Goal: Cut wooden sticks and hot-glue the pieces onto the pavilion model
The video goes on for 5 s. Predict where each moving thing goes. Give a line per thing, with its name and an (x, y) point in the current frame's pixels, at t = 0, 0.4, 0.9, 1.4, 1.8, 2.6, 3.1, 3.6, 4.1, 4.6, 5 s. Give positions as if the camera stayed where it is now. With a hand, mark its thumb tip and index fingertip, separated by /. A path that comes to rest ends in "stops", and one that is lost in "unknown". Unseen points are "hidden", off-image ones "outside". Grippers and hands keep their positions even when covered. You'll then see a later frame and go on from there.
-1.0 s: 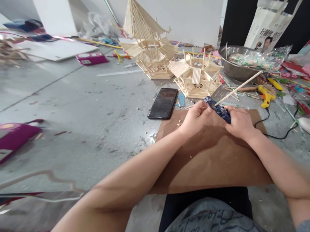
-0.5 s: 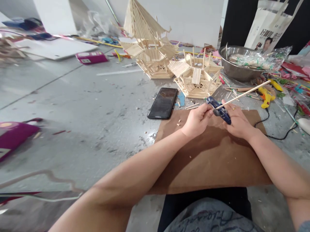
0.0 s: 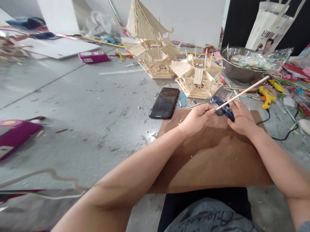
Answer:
blue cutter: (224, 108) (226, 110) (225, 109) (225, 109) (225, 109) (225, 109) (225, 109) (225, 109) (225, 109) (227, 111) (227, 103)
long wooden stick: (240, 95) (230, 101) (231, 111) (232, 116) (233, 117) (233, 118) (230, 118) (227, 115) (231, 125) (225, 124) (225, 124)
short wooden stick piece: hidden hidden hidden hidden hidden hidden hidden (213, 120) (211, 112) (211, 110) (215, 115)
left hand: (217, 110)/(211, 117) (213, 111)/(210, 119) (216, 116)/(214, 124) (216, 119)/(214, 124) (216, 119)/(212, 124) (217, 122)/(212, 127) (219, 117)/(216, 123) (220, 117)/(217, 120) (217, 116)/(210, 117) (215, 112)/(215, 114) (217, 127)/(218, 128)
right hand: (228, 118)/(226, 98) (223, 118)/(229, 105) (222, 117)/(219, 113) (221, 119)/(224, 120) (221, 119)/(225, 122) (222, 121)/(223, 123) (223, 117)/(223, 121) (225, 115)/(220, 111) (218, 125)/(217, 126) (229, 119)/(234, 118) (230, 111)/(232, 110)

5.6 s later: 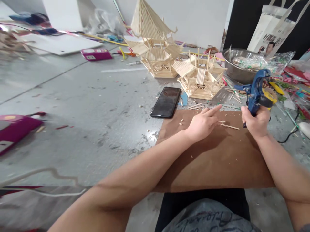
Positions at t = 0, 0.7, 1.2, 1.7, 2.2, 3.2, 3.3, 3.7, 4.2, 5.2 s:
blue cutter: (256, 95) (251, 97) (254, 102) (231, 105) (225, 110) (221, 115) stops
short wooden stick piece: (221, 122) hidden hidden (214, 106) (214, 108) (213, 116) stops
left hand: (219, 122)/(219, 124) (216, 113)/(216, 114) (226, 126)/(228, 126) (215, 109)/(213, 110) (215, 109)/(213, 115) (213, 114)/(216, 119) (213, 115)/(215, 120) (214, 114)/(215, 120) (213, 111)/(209, 116) (215, 115)/(214, 117)
right hand: (242, 107)/(244, 98) (244, 110)/(233, 103) (245, 116)/(234, 100) (232, 115)/(232, 99) (227, 118)/(227, 104) (224, 124)/(223, 112) (224, 124)/(223, 111) (223, 125)/(223, 111) (227, 123)/(226, 107) (225, 124)/(223, 112)

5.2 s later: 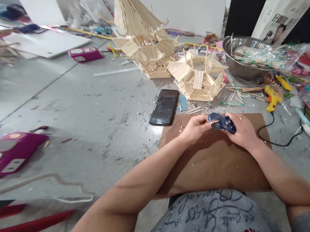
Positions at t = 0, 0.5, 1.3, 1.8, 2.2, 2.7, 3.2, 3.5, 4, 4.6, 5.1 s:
blue cutter: (223, 122) (223, 123) (223, 123) (222, 122) (223, 121) (233, 112) (235, 114) stops
long wooden stick: (219, 130) (219, 130) (219, 130) (219, 130) (219, 130) (219, 130) (222, 129) (222, 128) (221, 128) (217, 134) (218, 136)
short wooden stick piece: (214, 122) (214, 122) (214, 121) (212, 120) (212, 120) (210, 121) (206, 116) (205, 119) (209, 121) (212, 124) (214, 124)
short wooden stick piece: hidden hidden hidden (207, 119) (206, 119) (203, 117) (201, 114) (201, 115) (204, 119) (208, 121) (209, 120)
left hand: (215, 124)/(215, 124) (217, 123)/(216, 124) (216, 123)/(215, 122) (216, 123)/(215, 122) (216, 124)/(213, 125) (213, 117)/(212, 120) (212, 118)/(212, 116) (209, 113)/(211, 118) (211, 115)/(213, 115) (218, 122)/(216, 119) (220, 124)/(220, 121)
right hand: (227, 129)/(225, 116) (226, 129)/(225, 116) (228, 129)/(226, 119) (229, 128)/(227, 120) (229, 128)/(227, 121) (232, 118)/(240, 109) (224, 130)/(225, 127) (225, 129)/(227, 130) (222, 127)/(223, 130) (216, 131)/(217, 140) (215, 134)/(214, 136)

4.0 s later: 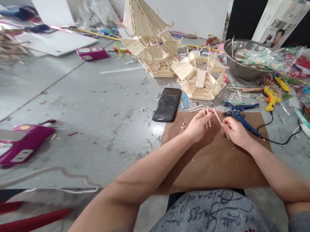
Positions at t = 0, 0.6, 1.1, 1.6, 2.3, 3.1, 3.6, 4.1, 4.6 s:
blue cutter: (235, 111) (235, 111) (235, 111) (235, 111) (236, 107) (243, 106) (239, 109) (224, 118) (223, 119)
long wooden stick: (221, 124) (218, 129) (218, 131) (217, 130) (202, 123) (209, 121) (205, 119) stops
short wooden stick piece: (209, 118) (213, 120) (215, 121) (215, 121) (206, 112) (214, 117) (210, 114) hidden hidden
short wooden stick piece: (205, 116) (208, 117) (210, 117) (210, 119) (201, 111) (208, 118) (205, 114) hidden hidden
left hand: (212, 113)/(214, 113) (218, 118)/(216, 116) (220, 120)/(220, 118) (221, 120)/(221, 123) (213, 110)/(212, 115) (219, 120)/(217, 126) (215, 116)/(216, 120) (207, 119)/(212, 121) (207, 120)/(210, 125)
right hand: (222, 125)/(223, 128) (216, 128)/(217, 137) (215, 131)/(214, 133) (214, 131)/(214, 135) (239, 114)/(242, 114) (235, 123)/(231, 116) (237, 121)/(237, 109) (230, 127)/(228, 113) (230, 126)/(228, 115)

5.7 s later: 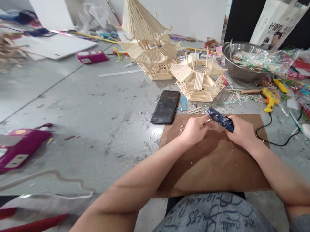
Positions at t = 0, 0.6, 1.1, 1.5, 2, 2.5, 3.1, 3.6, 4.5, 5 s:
blue cutter: (221, 120) (221, 119) (221, 119) (221, 118) (232, 112) (232, 115) stops
long wooden stick: (206, 122) (205, 122) (205, 121) (206, 121) (206, 127) (213, 127) (220, 122) (220, 128) (222, 121) (215, 119)
short wooden stick piece: hidden hidden hidden (206, 118) (205, 117) (208, 118) hidden hidden (215, 135) (216, 131)
left hand: (211, 122)/(211, 128) (212, 121)/(207, 130) (212, 120)/(207, 129) (213, 119)/(209, 129) (213, 114)/(211, 118) (212, 115)/(211, 118) (209, 115)/(207, 107) (213, 132)/(213, 136) (224, 128)/(223, 132) (221, 124)/(219, 126)
right hand: (228, 128)/(228, 119) (228, 128)/(227, 118) (227, 127)/(228, 121) (227, 126)/(229, 123) (229, 119)/(241, 110) (213, 134)/(212, 131) (223, 125)/(222, 127) (221, 129)/(221, 131) (221, 126)/(219, 126) (216, 134)/(218, 119)

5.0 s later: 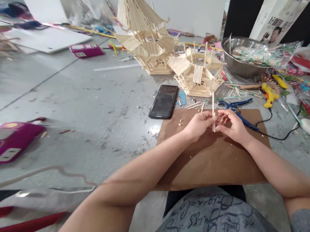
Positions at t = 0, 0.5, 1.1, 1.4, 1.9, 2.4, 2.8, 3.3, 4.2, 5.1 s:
blue cutter: (231, 108) (231, 108) (231, 108) (231, 110) (246, 93) (245, 98) (238, 104) (225, 114) (223, 118) (222, 113)
long wooden stick: (214, 113) (213, 112) (212, 109) (211, 108) (210, 105) (215, 111) (216, 111) (216, 112) (219, 115) (218, 107)
short wooden stick piece: (215, 124) (215, 123) (213, 120) (209, 119) (209, 116) (212, 122) (211, 123) (209, 123) (211, 126) hidden
left hand: (220, 117)/(218, 120) (220, 118)/(219, 119) (219, 117)/(217, 120) (216, 115)/(215, 119) (216, 113)/(215, 116) (220, 120)/(220, 122) (218, 121)/(216, 126) (217, 120)/(215, 126) (219, 125)/(216, 130) (216, 118)/(212, 123)
right hand: (215, 128)/(217, 113) (212, 133)/(213, 115) (217, 128)/(219, 111) (236, 119)/(241, 117) (241, 107)/(241, 104) (237, 119)/(233, 108) (238, 115)/(235, 102) (234, 121)/(226, 109) (231, 124)/(224, 116) (229, 120)/(227, 112)

